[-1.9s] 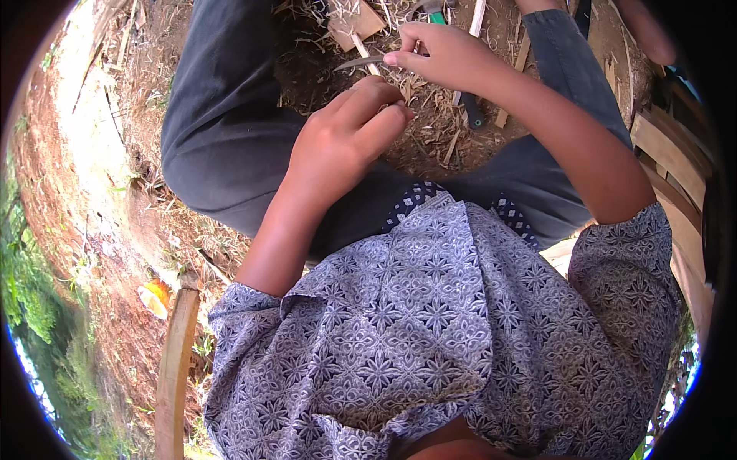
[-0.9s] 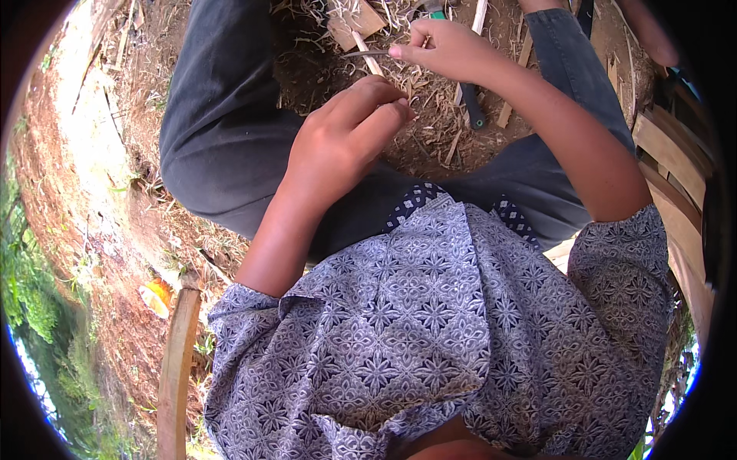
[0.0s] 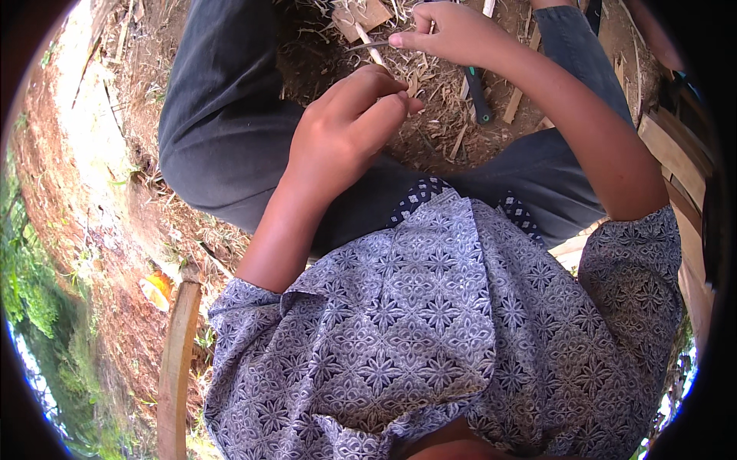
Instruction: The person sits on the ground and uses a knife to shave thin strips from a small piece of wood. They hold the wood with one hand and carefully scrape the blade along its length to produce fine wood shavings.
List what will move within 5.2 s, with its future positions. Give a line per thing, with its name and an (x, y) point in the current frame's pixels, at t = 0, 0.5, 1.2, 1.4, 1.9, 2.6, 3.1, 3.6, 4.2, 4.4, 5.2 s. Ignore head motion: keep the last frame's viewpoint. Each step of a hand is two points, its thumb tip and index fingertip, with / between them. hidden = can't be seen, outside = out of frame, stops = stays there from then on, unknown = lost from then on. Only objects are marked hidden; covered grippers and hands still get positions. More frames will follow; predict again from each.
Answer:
knife with wooden handle: (379, 44) (357, 21) (371, 34) (360, 28) (376, 42) (359, 32) (354, 20) (354, 16) (350, 12) (370, 24) (386, 38)
thin pale wooden stick: (378, 59) (382, 58) (386, 60) (382, 57) (383, 62) (382, 58) (369, 41) (343, 5) (342, 7) (339, 5) (348, 39)
left hand: (394, 105)/(400, 99) (397, 102)/(402, 99) (405, 118)/(410, 109) (401, 113)/(408, 105) (404, 115)/(410, 105) (400, 101)/(408, 93) (370, 67)/(366, 63) outside outside outside (329, 51)/(325, 46)
right hand: (395, 42)/(434, 39) (369, 19)/(395, 12) (383, 34)/(426, 30) (371, 27)/(405, 16) (394, 43)/(439, 38) (373, 37)/(415, 32) (362, 29)/(401, 27) (380, 42)/(376, 17) (370, 35)/(365, 11) (382, 48)/(382, 33) (402, 50)/(396, 40)

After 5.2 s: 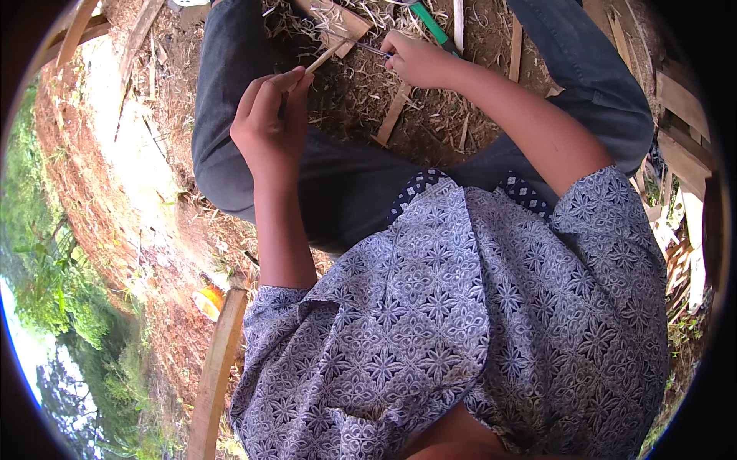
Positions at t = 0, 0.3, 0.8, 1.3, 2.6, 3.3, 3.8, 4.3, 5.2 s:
knife with wooden handle: (374, 51) (363, 54) (343, 53) (354, 60) (353, 50) (342, 41) stops
thin pale wooden stick: (316, 64) (345, 87) (349, 90) (347, 90) (344, 88) stops
left hand: (304, 78)/(298, 76) (350, 123)/(348, 117) (357, 122)/(361, 114) (357, 118)/(354, 115) (357, 114)/(350, 114) (358, 114)/(346, 115) (359, 110)/(346, 113) (357, 109)/(340, 114) (356, 109)/(338, 114)
right hand: (390, 59)/(384, 51) (375, 58)/(379, 53) (360, 51)/(369, 44) (368, 57)/(393, 50) (363, 49)/(391, 41) (360, 29)/(372, 26) (367, 38)/(374, 36) (364, 44)/(384, 40) (365, 36)/(387, 29)

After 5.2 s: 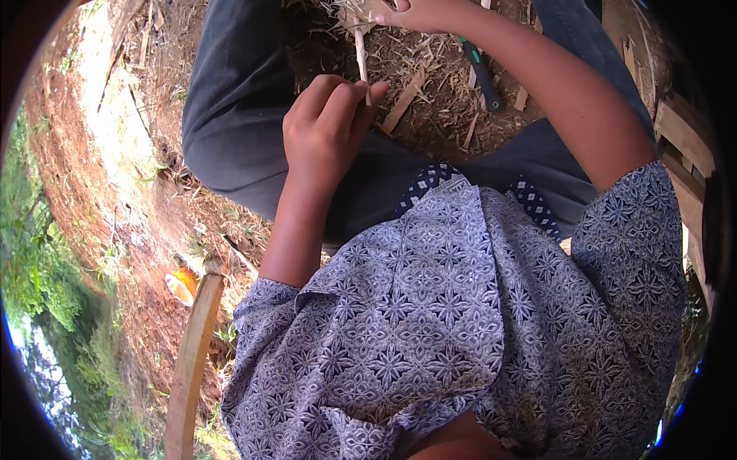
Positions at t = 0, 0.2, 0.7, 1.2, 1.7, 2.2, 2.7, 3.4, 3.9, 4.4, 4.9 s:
thin pale wooden stick: (363, 67) (364, 67) (366, 63) (366, 65) (362, 62) (365, 66) (362, 62) (340, 59) (346, 55) (342, 52) (362, 56)
left hand: (378, 90)/(359, 92) (380, 90)/(362, 94) (383, 87)/(365, 91) (384, 88)/(367, 93) (382, 87)/(362, 91) (383, 86)/(363, 94) (381, 88)/(359, 92) (350, 71)/(331, 80) (362, 70)/(342, 77) (353, 67)/(352, 82) (389, 93)/(378, 94)
right hand: (388, 19)/(410, 17) (384, 7)/(403, 8) (381, 4)/(404, 1) (377, 4)/(407, 4) (375, 3)/(406, 6) (374, 20)/(405, 10) (381, 6)/(406, 8) (376, 22)/(384, 20) (377, 18)/(384, 15) (381, 22)/(385, 23) (381, 14)/(389, 15)

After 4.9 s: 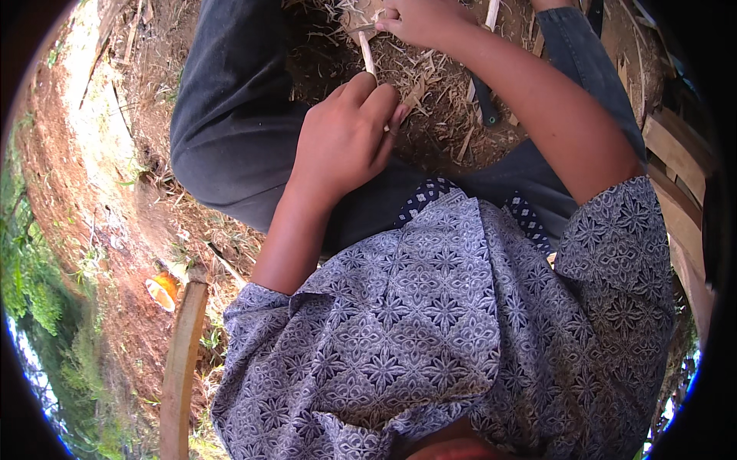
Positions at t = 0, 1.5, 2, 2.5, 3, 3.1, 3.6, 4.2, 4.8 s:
thin pale wooden stick: (371, 67) (366, 69) (366, 67) (343, 62) (349, 61) (347, 59) (345, 59) (337, 58) (346, 57)
left hand: (397, 108)/(385, 108) (397, 101)/(382, 102) (393, 95)/(380, 97) (359, 73)/(350, 81) (364, 73)/(354, 87) (360, 72)/(352, 88) (355, 69)/(348, 87) (337, 63)/(346, 88) (355, 68)/(342, 94)
right hand: (386, 21)/(392, 22) (391, 29)/(399, 27) (373, 21)/(383, 17) (382, 26)/(392, 27) (385, 18)/(394, 20) (386, 15)/(394, 20) (372, 21)/(389, 20) (382, 24)/(391, 25) (372, 17)/(386, 18)

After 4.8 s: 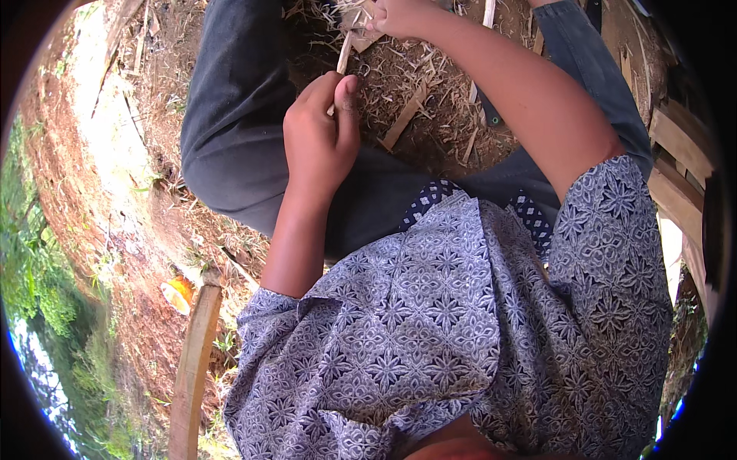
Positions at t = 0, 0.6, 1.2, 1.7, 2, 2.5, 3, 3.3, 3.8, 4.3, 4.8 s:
knife with wooden handle: (360, 28) (356, 36) (359, 34) (369, 38) (370, 38) (364, 35) (363, 28) (417, 45) (440, 48) (479, 71) (433, 29)
thin pale wooden stick: (341, 68) (336, 68) (339, 71) (371, 80) (376, 84) (373, 80) (362, 74) (319, 64) (311, 53) (332, 60) (296, 36)
left hand: (349, 78)/(341, 104) (340, 74)/(336, 103) (352, 79)/(346, 101) (390, 104)/(380, 106) (393, 113)/(382, 113) (391, 110)/(381, 108) (371, 94)/(372, 94) (304, 60)/(311, 67) (215, 41)/(243, 44) (206, 35)/(247, 42) (198, 46)/(200, 35)
right hand: (370, 25)/(384, 24) (368, 34)/(382, 29) (374, 34)/(395, 35) (380, 38)/(393, 32) (381, 38)/(384, 31) (378, 31)/(389, 25) (378, 28)/(394, 24) (397, 46)/(412, 45) (412, 62)/(409, 65) (449, 88)/(424, 66) (412, 34)/(401, 28)

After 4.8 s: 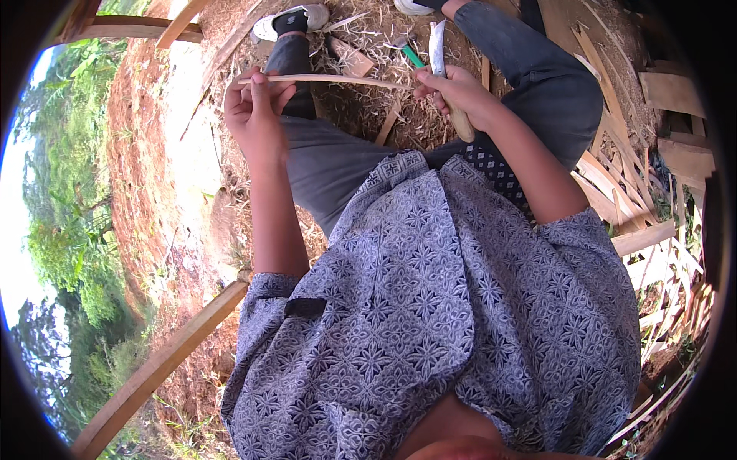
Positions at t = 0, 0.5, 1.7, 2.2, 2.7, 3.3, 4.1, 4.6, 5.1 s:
knife with wooden handle: (440, 75) (443, 79) (389, 102) (339, 99) (350, 103) (340, 102) (366, 119) (373, 126) (368, 130)
thin pale wooden stick: (322, 78) (314, 62) (329, 80) (331, 88) (337, 96) (339, 99) (340, 121) (357, 126) (354, 124)
left hand: (257, 76)/(260, 71) (296, 55)/(276, 53) (308, 76)/(301, 81) (311, 89)/(307, 94) (328, 100)/(322, 103) (331, 106)/(327, 107) (330, 142)/(326, 142) (360, 152)/(358, 148) (364, 157)/(361, 149)
right hand: (420, 79)/(417, 79) (424, 84)/(426, 88) (403, 118)/(394, 95) (354, 114)/(348, 102) (366, 115)/(358, 104) (362, 121)/(355, 108) (379, 131)/(369, 118) (384, 130)/(384, 127) (377, 129)/(389, 125)

